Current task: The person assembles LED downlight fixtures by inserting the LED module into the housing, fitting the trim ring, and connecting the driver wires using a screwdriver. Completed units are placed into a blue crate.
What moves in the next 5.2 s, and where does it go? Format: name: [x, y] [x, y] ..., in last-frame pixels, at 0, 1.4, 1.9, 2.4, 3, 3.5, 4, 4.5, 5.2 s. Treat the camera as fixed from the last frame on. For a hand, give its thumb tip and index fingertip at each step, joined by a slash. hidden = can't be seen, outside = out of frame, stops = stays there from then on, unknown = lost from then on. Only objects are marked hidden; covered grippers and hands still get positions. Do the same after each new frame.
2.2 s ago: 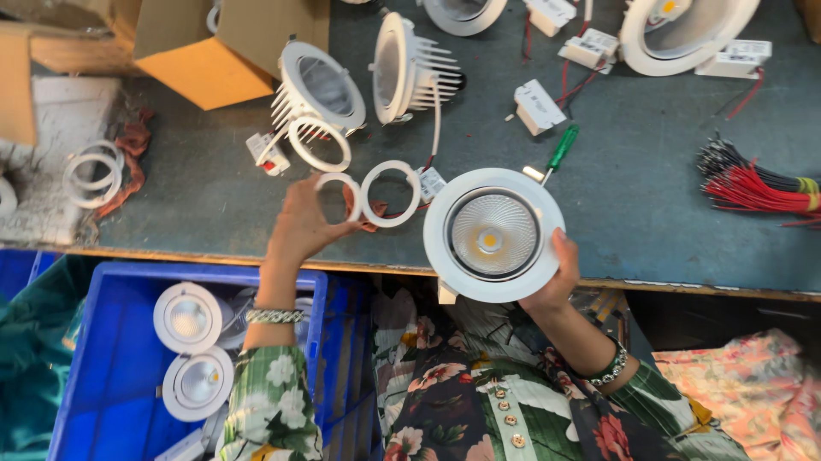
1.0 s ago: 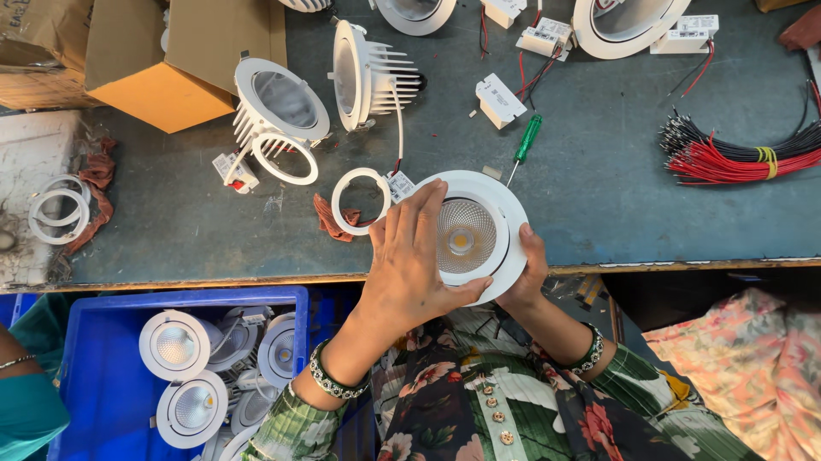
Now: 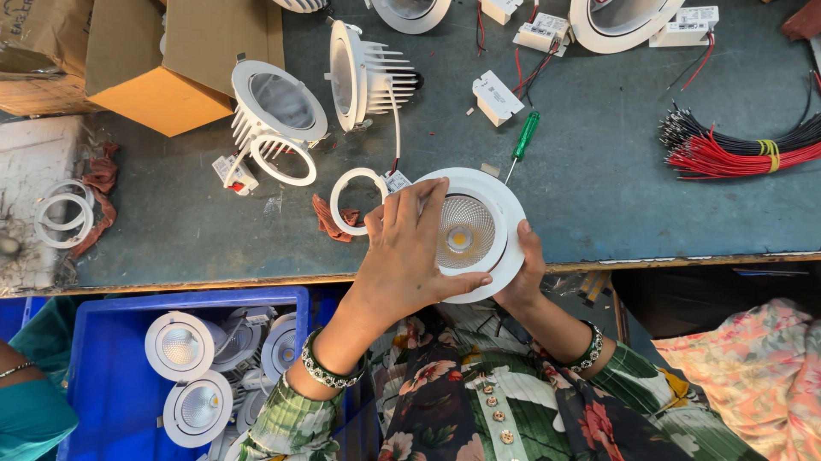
white downlight with faceted reflector: [462, 236] [474, 233] [469, 235] [455, 248] [401, 304] [320, 336] [186, 404] [317, 339] [297, 341]
white trim ring: [458, 232] [466, 228] [465, 230] [455, 244] [394, 307] [317, 343] [185, 405] [317, 339] [297, 341]
left hand: [488, 286]/[440, 184] [515, 247]/[438, 137] [511, 223]/[456, 116] [387, 211]/[347, 161] [349, 290]/[384, 270] [272, 358]/[271, 314] [155, 415]/[166, 395] [301, 350]/[295, 344] [233, 320]/[218, 312]
right hand: [527, 222]/[483, 205] [530, 221]/[485, 201] [522, 220]/[477, 202] [510, 229]/[467, 213] [425, 294]/[406, 233] [297, 390]/[273, 284] [370, 326]/[346, 286] [392, 321]/[377, 301] [424, 273]/[410, 255]

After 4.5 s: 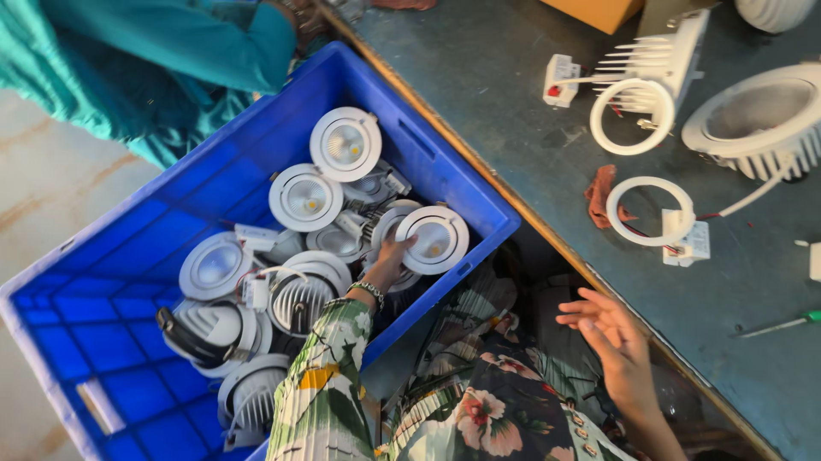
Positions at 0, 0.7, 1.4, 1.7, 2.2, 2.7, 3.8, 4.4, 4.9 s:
left hand: [418, 235]/[412, 225] [449, 178]/[445, 160] [611, 229]/[627, 207] [607, 230]/[625, 208] [606, 234]/[621, 212] [606, 240]/[624, 219] [622, 254]/[625, 224] stops
right hand: [584, 322]/[579, 292] [664, 324]/[657, 295] [737, 266]/[720, 261] [715, 264]/[703, 258] [710, 263]/[702, 255] [708, 270]/[702, 261] [710, 265]/[704, 268] stops

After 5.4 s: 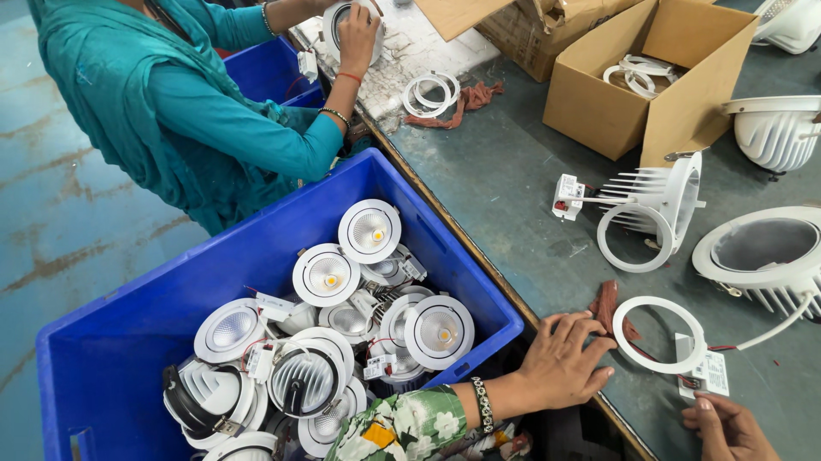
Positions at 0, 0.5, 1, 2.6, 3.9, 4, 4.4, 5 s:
white trim ring: [658, 334] [658, 334] [658, 334] [658, 334] [658, 334] [658, 334] [658, 334] [659, 305]
white trim ring: [635, 237] [635, 237] [635, 237] [635, 237] [635, 237] [635, 237] [644, 237] [669, 299]
left hand: [609, 374]/[610, 342] [609, 374]/[609, 341] [606, 374]/[618, 334] [622, 379]/[626, 343] [614, 354]/[598, 312] [621, 336]/[604, 297] [661, 283]/[651, 275] [648, 319]/[648, 305]
right hand: [704, 402]/[703, 404] [715, 402]/[706, 405] [748, 411]/[711, 399] unknown

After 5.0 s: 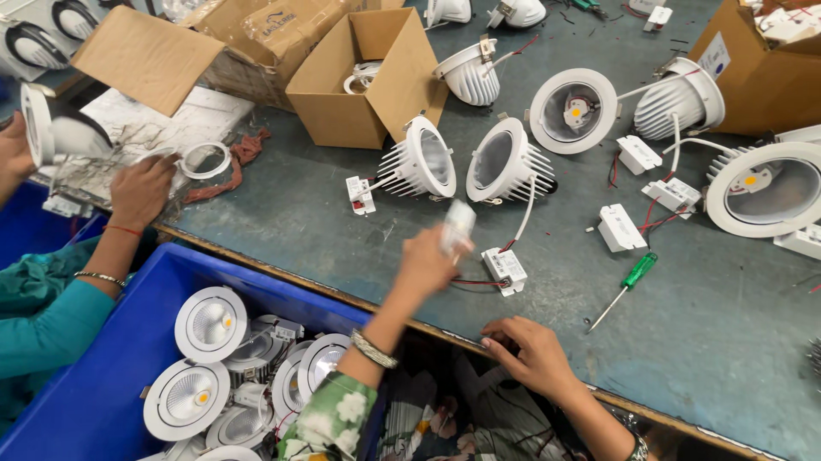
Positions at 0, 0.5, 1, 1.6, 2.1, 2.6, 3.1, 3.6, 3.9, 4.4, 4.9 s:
white trim ring: [458, 232] [267, 165] [301, 169] stops
white trim ring: [458, 223] [286, 166] [303, 167] [308, 161] stops
white finned housing with wired driver: [421, 161] [421, 161] [421, 161] [438, 167] [428, 161] [329, 177] stops
white finned housing with wired driver: [509, 161] [509, 161] [509, 161] [509, 161] [509, 161] [509, 161] [509, 161] [509, 161] [509, 161] [506, 173] [411, 205]
reddish-brown rag: [442, 265] [442, 265] [442, 265] [442, 265] [442, 265] [442, 265] [439, 256] [447, 184] [392, 173] stops
left hand: [462, 246]/[459, 236] [307, 172]/[297, 168] [322, 187]/[312, 184] [421, 215]/[409, 145] [428, 194]/[394, 152] [347, 208]/[300, 173] [439, 245]/[437, 240] [441, 196]/[452, 190] [500, 221]/[481, 166] [502, 201]/[494, 185] [400, 232]/[387, 211]
right hand: [486, 343]/[487, 330] [495, 340]/[495, 331] [497, 342]/[499, 333] [497, 344]/[499, 333] [490, 340]/[490, 329] [492, 338]/[493, 329] [499, 342]/[500, 334] [487, 343]/[489, 333] [489, 345]/[489, 333] [491, 336]/[488, 328] [506, 323]/[507, 316]

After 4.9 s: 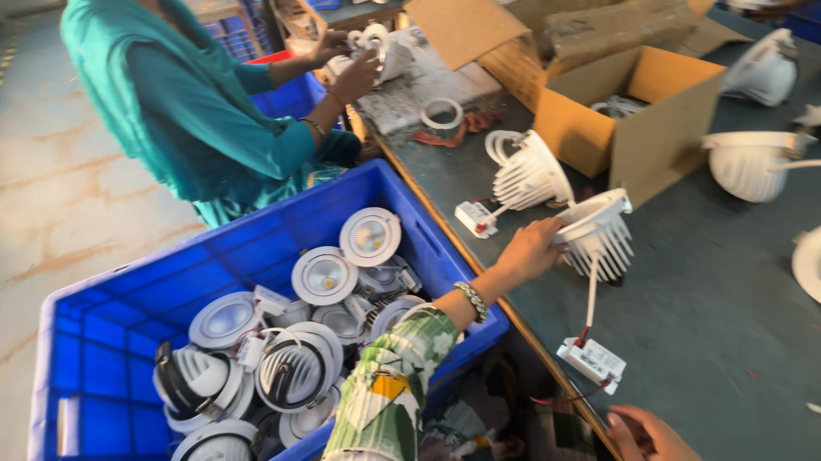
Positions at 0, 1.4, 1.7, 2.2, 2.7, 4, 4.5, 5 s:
left hand: [567, 250]/[568, 224] [568, 254]/[559, 212] [566, 256]/[558, 213] [565, 256]/[558, 215] [565, 256]/[556, 214] [561, 263]/[553, 216] [551, 258]/[538, 221] [561, 262]/[549, 222]
right hand: [613, 403]/[618, 398] [626, 411]/[630, 402] [625, 410]/[626, 400] [630, 405]/[630, 396] [628, 406]/[628, 396] [614, 424]/[620, 423] [737, 454]/[722, 445] outside

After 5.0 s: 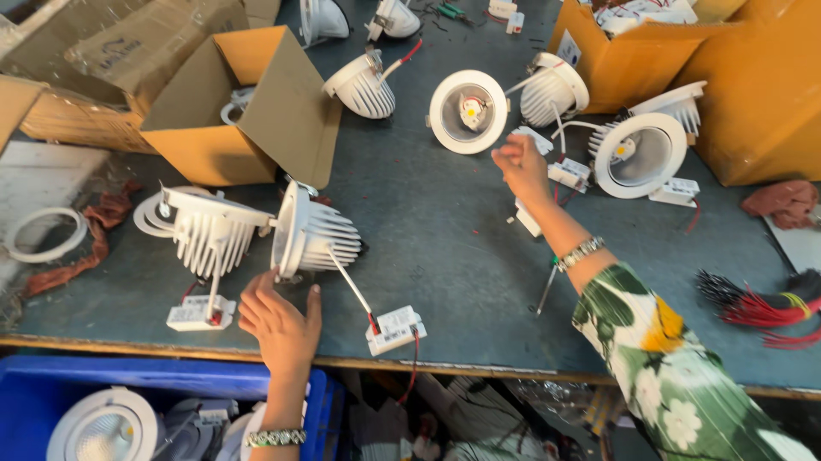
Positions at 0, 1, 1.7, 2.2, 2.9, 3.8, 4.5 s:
white finned housing with loose cable: [468, 111] [417, 200] [425, 196] stops
white LED driver box: [527, 218] [527, 218] [548, 230] [635, 209] [539, 297] [557, 260] [594, 288]
green-handled screwdriver: [549, 282] [549, 282] [549, 282] [549, 282] [549, 282] [575, 253] [639, 248]
left hand: [317, 287]/[272, 269] [319, 295]/[275, 274] [313, 304]/[270, 288] [315, 302]/[273, 291] [322, 312]/[285, 296] [537, 310]/[529, 273] [586, 317]/[574, 271]
right hand: [495, 155]/[509, 141] [512, 240]/[511, 224] [557, 246]/[567, 219] [681, 211]/[620, 197] [528, 288]/[533, 277] [579, 260]/[586, 231] [665, 220]/[645, 207]

